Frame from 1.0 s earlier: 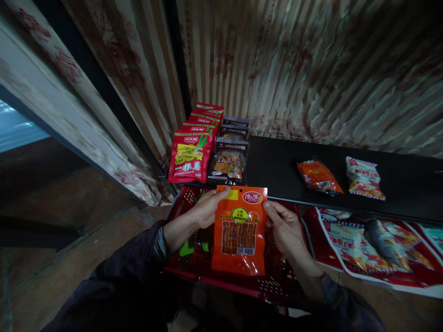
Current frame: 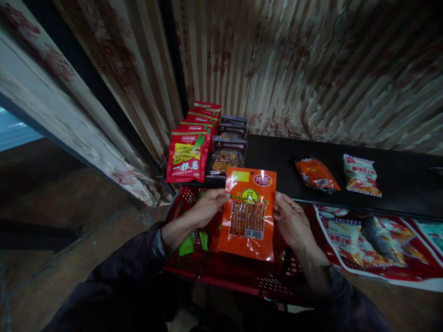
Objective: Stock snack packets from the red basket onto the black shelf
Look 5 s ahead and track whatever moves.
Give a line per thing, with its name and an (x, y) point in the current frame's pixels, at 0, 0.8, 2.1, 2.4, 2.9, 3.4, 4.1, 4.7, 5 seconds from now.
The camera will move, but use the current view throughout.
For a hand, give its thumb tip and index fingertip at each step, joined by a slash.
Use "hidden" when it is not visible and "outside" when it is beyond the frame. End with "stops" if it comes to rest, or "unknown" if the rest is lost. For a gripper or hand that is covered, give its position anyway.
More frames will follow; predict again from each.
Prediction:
orange snack stick packet: (248, 215) (251, 196) (252, 184) (254, 185) (268, 184) (243, 197) (248, 192) stops
right hand: (275, 195)/(273, 198) (270, 198)/(272, 195) (268, 201)/(275, 186) (265, 204)/(265, 189) (269, 210)/(269, 193) (258, 209)/(254, 200) (260, 206)/(259, 197) (253, 216)/(254, 195) (257, 216)/(256, 198)

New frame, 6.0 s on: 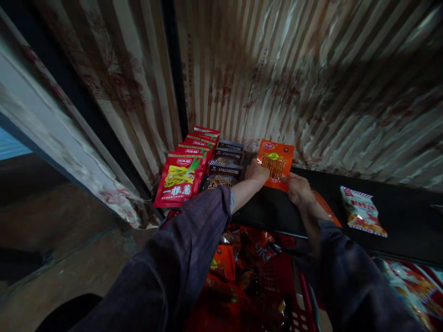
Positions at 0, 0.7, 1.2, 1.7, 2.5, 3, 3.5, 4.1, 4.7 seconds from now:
orange snack stick packet: (273, 165) (258, 164) (255, 163) (255, 163) (254, 162) (254, 162) (253, 166) stops
right hand: (278, 176)/(279, 172) (263, 174)/(262, 170) unknown

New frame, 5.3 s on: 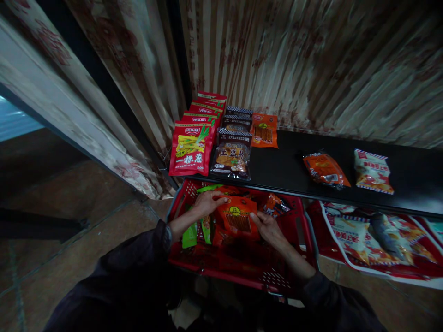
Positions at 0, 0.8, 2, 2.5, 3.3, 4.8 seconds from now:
orange snack stick packet: (237, 219) (232, 225) (240, 213) (245, 209) (249, 207) (254, 183)
right hand: (250, 213)/(255, 225) (242, 227)/(241, 220) (255, 212)/(248, 208) (261, 208)/(254, 205) (264, 207)/(257, 202) (267, 210)/(264, 203)

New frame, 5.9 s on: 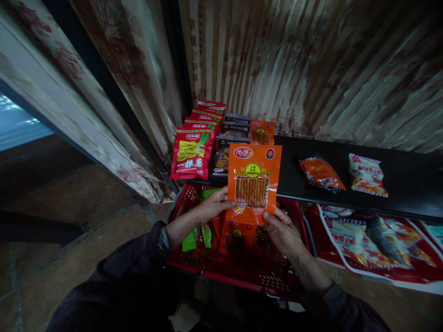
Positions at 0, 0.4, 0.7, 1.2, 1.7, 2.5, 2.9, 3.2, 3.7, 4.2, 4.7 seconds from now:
orange snack stick packet: (253, 185) (254, 184) (255, 184) (256, 186) (252, 202) (253, 218) (254, 220) (252, 224) (250, 228) (242, 203) (244, 199)
left hand: (241, 205)/(244, 190) (242, 199)/(242, 185) (239, 199)/(225, 167) (237, 199)/(244, 179) (246, 205)/(256, 200) (243, 204)/(250, 209) (242, 204)/(251, 208) (237, 196)/(245, 198) (237, 194)/(238, 196) (222, 177)/(227, 177) (227, 182)/(233, 179)
right hand: (265, 214)/(261, 207) (266, 213)/(263, 207) (267, 214)/(263, 206) (265, 221)/(259, 214) (253, 235)/(245, 221) (279, 202)/(273, 202) (279, 202)/(276, 203) (276, 204)/(273, 204) (275, 204)/(269, 204) (262, 217)/(258, 214) (265, 214)/(260, 210)

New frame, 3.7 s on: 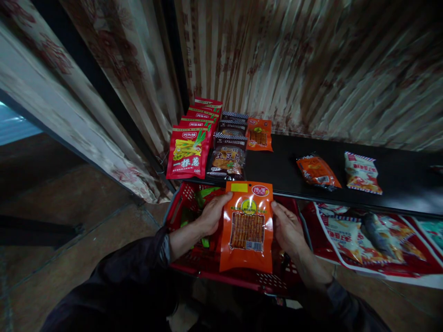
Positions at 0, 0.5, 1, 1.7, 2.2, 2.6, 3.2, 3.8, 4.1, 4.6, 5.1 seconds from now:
orange snack stick packet: (247, 228) (239, 203) (241, 198) (250, 190) (251, 188) (252, 190) (258, 194) (278, 201) (267, 197) (258, 200) (256, 197)
left hand: (234, 193)/(235, 195) (219, 176)/(223, 176) (224, 182)/(230, 178) (243, 213)/(244, 192) (243, 212)/(245, 191) (246, 217)/(246, 197) (253, 225)/(260, 201) (255, 225)/(264, 200) (241, 203)/(239, 186) (244, 207)/(242, 204) (240, 205)/(240, 203)
right hand: (272, 203)/(266, 203) (259, 216)/(255, 213) (262, 213)/(257, 209) (267, 208)/(262, 204) (268, 208)/(263, 204) (271, 208)/(275, 199) (268, 215)/(267, 198) (268, 229)/(261, 219) (275, 215)/(271, 211) (270, 217)/(263, 212) (264, 220)/(261, 208)

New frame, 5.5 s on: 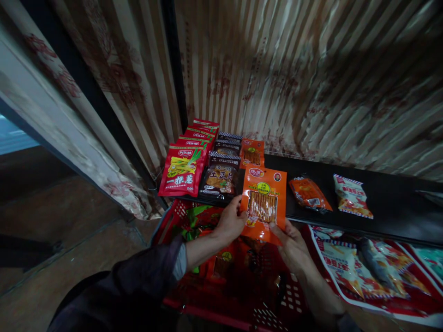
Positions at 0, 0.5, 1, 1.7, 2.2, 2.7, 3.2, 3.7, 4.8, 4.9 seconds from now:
orange snack stick packet: (262, 204) (268, 162) (258, 156) (254, 156) stops
left hand: (249, 213)/(248, 198) (266, 174)/(259, 162) (266, 166)/(256, 159) (260, 166)/(251, 163) (258, 165)/(248, 163) (260, 167)/(249, 163) (259, 169)/(249, 163) (260, 172)/(249, 163) (253, 167)/(252, 162) (256, 170)/(256, 163)
right hand: (270, 222)/(268, 212) (269, 175)/(273, 169) (262, 164)/(264, 161) (259, 166)/(258, 161) unknown

